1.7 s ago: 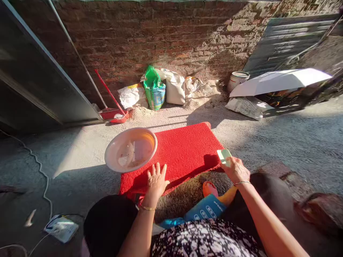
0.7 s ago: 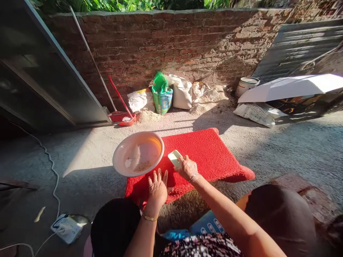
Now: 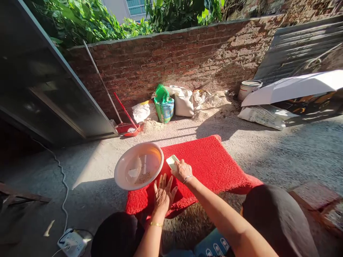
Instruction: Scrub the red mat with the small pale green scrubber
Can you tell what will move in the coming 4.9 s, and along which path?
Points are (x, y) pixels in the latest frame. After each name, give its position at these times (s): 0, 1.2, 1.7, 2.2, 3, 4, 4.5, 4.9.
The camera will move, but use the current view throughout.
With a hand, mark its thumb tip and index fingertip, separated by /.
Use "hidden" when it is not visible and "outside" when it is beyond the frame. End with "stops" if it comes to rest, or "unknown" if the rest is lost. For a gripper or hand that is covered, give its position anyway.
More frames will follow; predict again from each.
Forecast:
small pale green scrubber: (174, 163) (195, 150) (179, 143) (189, 142) (205, 140) (205, 139) (210, 145) (174, 149)
left hand: (172, 186)/(171, 176) (167, 176)/(170, 178) unknown
right hand: (174, 169)/(176, 164) (194, 157)/(196, 152) (179, 149)/(181, 145) unknown

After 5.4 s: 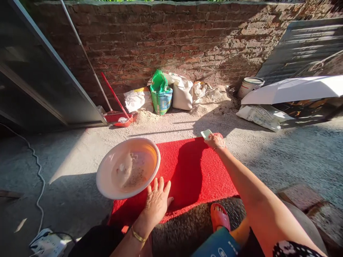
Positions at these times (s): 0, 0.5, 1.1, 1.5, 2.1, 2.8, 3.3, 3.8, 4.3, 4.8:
small pale green scrubber: (207, 135) (172, 160) (165, 166) (220, 154) (211, 162) (230, 152) (224, 155) (226, 162) (238, 166) (242, 171)
left hand: (167, 196)/(169, 182) (167, 196)/(168, 182) (162, 194)/(164, 181) stops
right hand: (205, 141)/(208, 138) (173, 168)/(175, 161) (164, 175)/(167, 168) (213, 159)/(218, 157) (209, 171)/(211, 166) (226, 159)/(229, 156) (221, 162)/(224, 159) (224, 171)/(226, 168) (235, 175)/(237, 172) (237, 179)/(240, 175)

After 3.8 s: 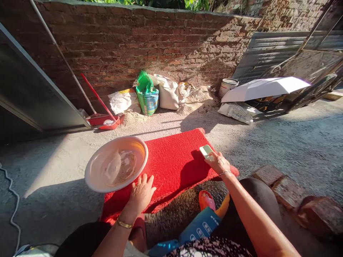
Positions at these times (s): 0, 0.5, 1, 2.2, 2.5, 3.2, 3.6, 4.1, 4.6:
small pale green scrubber: (207, 152) (216, 155) (220, 158) (171, 175) (153, 180) (165, 182) (162, 187) (180, 177) (174, 165)
left hand: (150, 186)/(152, 177) (150, 186)/(152, 177) (150, 186)/(152, 177) (136, 197)/(138, 191) (135, 197)/(138, 190) (137, 195)/(140, 192) (141, 193)/(143, 192) (151, 187)/(153, 181) (153, 178)/(155, 169)
right hand: (206, 160)/(208, 157) (214, 162)/(216, 159) (216, 165)/(218, 162) (169, 186)/(171, 179) (155, 190)/(159, 184) (164, 194)/(170, 190) (162, 197)/(169, 194) (177, 185)/(179, 174) (173, 173)/(173, 164)

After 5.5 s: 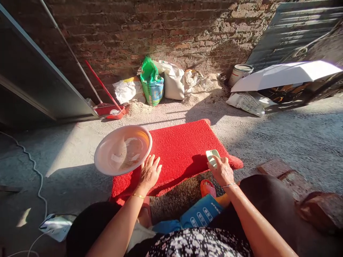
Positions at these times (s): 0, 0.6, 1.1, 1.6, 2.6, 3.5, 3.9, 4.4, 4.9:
small pale green scrubber: (213, 158) (213, 159) (218, 156) (224, 156) (175, 157) (172, 152) (201, 142) (187, 142) (165, 147)
right hand: (207, 164)/(207, 157) (208, 166)/(208, 159) (213, 162)/(214, 156) (217, 159)/(218, 154) (176, 165)/(176, 158) (172, 158)/(172, 151) (196, 147)/(199, 144) (185, 148)/(186, 143) (165, 153)/(165, 147)

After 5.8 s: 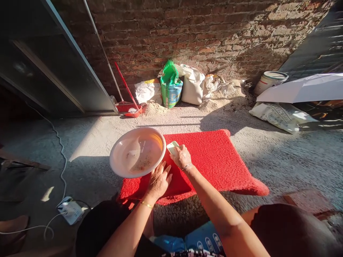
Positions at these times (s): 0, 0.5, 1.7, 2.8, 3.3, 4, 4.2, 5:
small pale green scrubber: (174, 148) (221, 144) (172, 142) (173, 135) (221, 131) (196, 129) (222, 130) (201, 140)
right hand: (173, 154)/(174, 148) (213, 146)/(218, 144) (171, 146)/(174, 141) (172, 139)/(174, 136) (216, 133)/(221, 132) (193, 133)/(196, 130) (217, 132)/(221, 131) (198, 144)/(200, 140)

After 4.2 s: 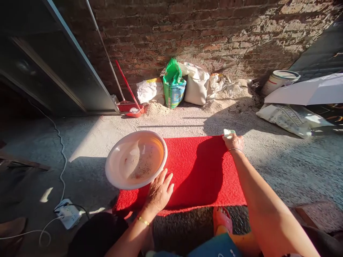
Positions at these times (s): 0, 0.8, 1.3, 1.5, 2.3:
small pale green scrubber: (229, 134) (206, 145) (198, 146) (171, 153) (212, 151)
right hand: (223, 137)/(227, 135) (202, 150)/(205, 145) (195, 151)/(198, 146) (167, 158)/(170, 153) (207, 155)/(210, 151)

